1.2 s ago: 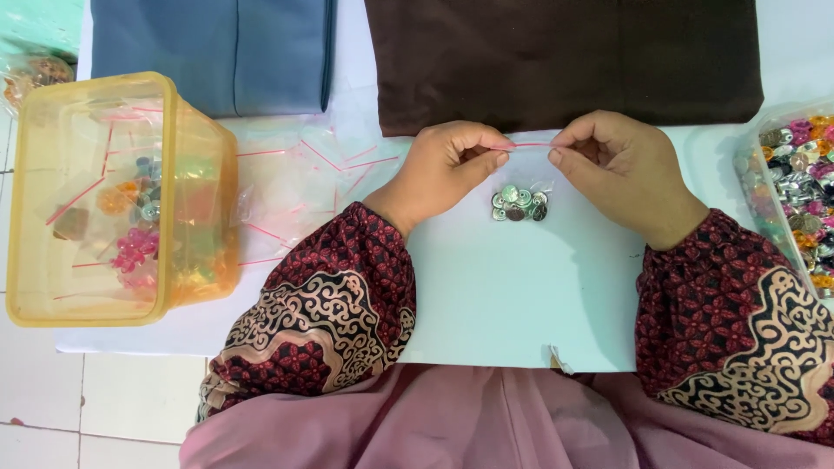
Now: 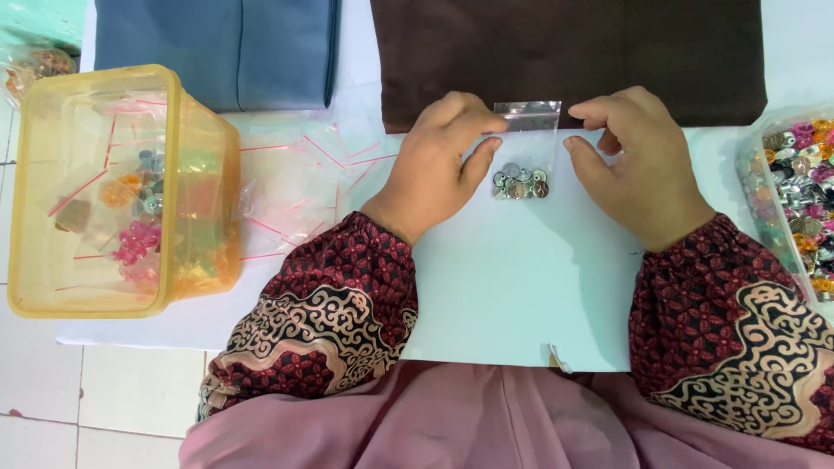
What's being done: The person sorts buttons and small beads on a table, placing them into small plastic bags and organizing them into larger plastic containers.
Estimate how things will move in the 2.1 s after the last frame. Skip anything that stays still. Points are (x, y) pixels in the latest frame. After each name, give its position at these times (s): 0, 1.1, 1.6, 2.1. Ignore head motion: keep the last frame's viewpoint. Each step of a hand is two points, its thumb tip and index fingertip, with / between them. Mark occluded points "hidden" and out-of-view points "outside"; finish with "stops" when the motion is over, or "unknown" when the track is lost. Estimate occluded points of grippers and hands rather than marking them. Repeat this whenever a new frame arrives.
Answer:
small clear zip bag of silver buttons: (524, 155) (511, 194) (510, 198) (505, 208)
left hand: (493, 138)/(501, 127) (481, 217)/(494, 205) (473, 195)/(480, 192) (484, 215)/(475, 195)
right hand: (577, 143)/(573, 114) (553, 194)/(523, 198) (559, 173)/(536, 173) (527, 203)/(525, 179)

